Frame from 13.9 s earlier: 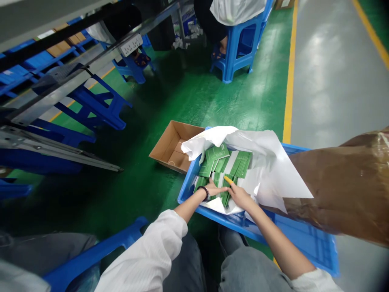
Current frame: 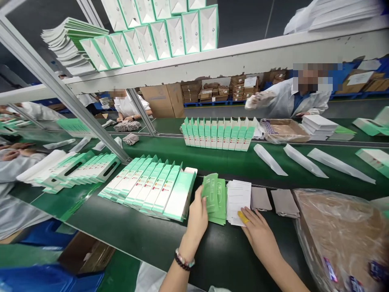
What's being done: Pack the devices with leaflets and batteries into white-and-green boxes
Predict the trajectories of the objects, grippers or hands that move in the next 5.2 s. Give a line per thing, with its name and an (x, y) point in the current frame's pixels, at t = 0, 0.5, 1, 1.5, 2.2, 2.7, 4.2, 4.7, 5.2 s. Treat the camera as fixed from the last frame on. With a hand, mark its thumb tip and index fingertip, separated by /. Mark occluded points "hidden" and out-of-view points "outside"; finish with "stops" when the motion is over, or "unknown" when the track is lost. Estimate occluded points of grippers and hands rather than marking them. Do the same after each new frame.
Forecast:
green leaflet: hidden (214, 255) outside (207, 271) (218, 246) (218, 244) (213, 263) (212, 272) outside
white paper slip: hidden (228, 250) outside (202, 272) (214, 249) (219, 255) (212, 273) (211, 282) outside
small grey pouch: hidden hidden hidden (277, 200) (266, 194) (219, 239) (213, 261) (213, 271) outside
left hand: (203, 197)/(203, 185) (217, 247)/(212, 226) (222, 289)/(227, 261) (199, 258)/(208, 249) (210, 235)/(214, 235) (213, 228)/(219, 232) (213, 261)/(214, 251) (213, 271)/(215, 258) outside
right hand: (244, 223)/(238, 216) (244, 276)/(232, 267) (240, 258)/(229, 237) (254, 207)/(253, 196) (270, 199)/(266, 188) (223, 242)/(222, 232) outside outside outside

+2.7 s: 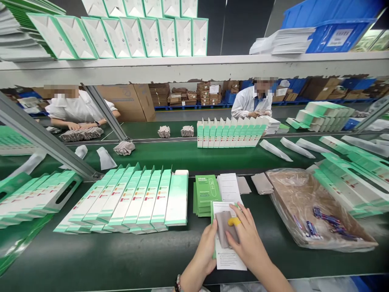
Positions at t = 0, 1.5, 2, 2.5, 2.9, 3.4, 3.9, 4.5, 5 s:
green leaflet: (226, 233) (225, 253) (227, 261) outside (240, 262) (240, 277) (208, 237) (216, 237) (223, 229)
white paper slip: (229, 242) (226, 262) (229, 270) outside outside (239, 281) (209, 245) (222, 265) hidden
small grey pouch: (227, 228) (225, 250) (228, 258) outside outside (235, 284) (208, 236) hidden hidden
device in white sleeve: hidden hidden outside (310, 283) (235, 234) (225, 233) (246, 229) (214, 244) (233, 233)
left hand: (220, 219)/(223, 223) (226, 249)/(221, 242) (229, 258)/(225, 248) outside (225, 268)/(241, 247) (232, 281)/(241, 259) (206, 236)/(207, 224) (215, 243)/(210, 215) (215, 263)/(208, 222)
right hand: (229, 230)/(227, 221) (301, 266)/(304, 265) outside (294, 247)/(295, 240) (223, 212)/(224, 211) (227, 220)/(217, 218) (242, 209)/(235, 200) (217, 226)/(219, 206) (225, 221)/(226, 206)

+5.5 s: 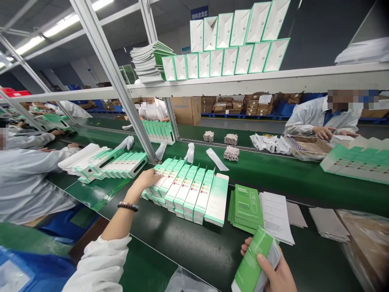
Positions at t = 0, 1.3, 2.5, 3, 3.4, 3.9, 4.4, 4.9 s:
green leaflet: (253, 261) (314, 248) (269, 252) (251, 251) hidden hidden hidden hidden
device in white sleeve: (269, 265) (326, 272) (281, 251) (258, 249) (258, 255) (261, 256) hidden hidden
white-and-green box: hidden (252, 258) (264, 252) (266, 246) (268, 252) (272, 252) (283, 259) (292, 257)
blue battery pack: hidden hidden hidden hidden hidden outside (275, 262) (275, 263)
right hand: (259, 248)/(259, 235) (327, 236)/(323, 229) (274, 264)/(272, 234) (257, 266)/(252, 249) outside/(370, 261) outside (300, 282)/(291, 266) (282, 262)/(280, 242)

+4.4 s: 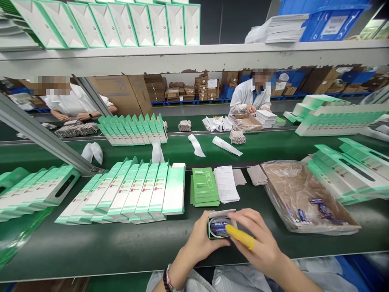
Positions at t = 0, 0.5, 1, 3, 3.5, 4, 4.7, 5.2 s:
white-and-green box: (221, 226) (220, 226) (221, 231) (212, 135) (222, 138) stops
green leaflet: hidden hidden hidden (205, 185) (205, 191) (205, 228) (218, 234) (224, 225)
white paper slip: hidden hidden hidden hidden hidden (225, 184) (230, 195) (227, 227)
left hand: (230, 246)/(220, 215) (218, 227)/(222, 215) (221, 245)/(221, 236) unknown
right hand: (238, 233)/(229, 226) (226, 224)/(224, 209) (232, 238)/(226, 221) (213, 146)/(214, 143) (212, 214)/(206, 209) (213, 242)/(210, 239) (245, 207)/(240, 203) (235, 223)/(228, 209)

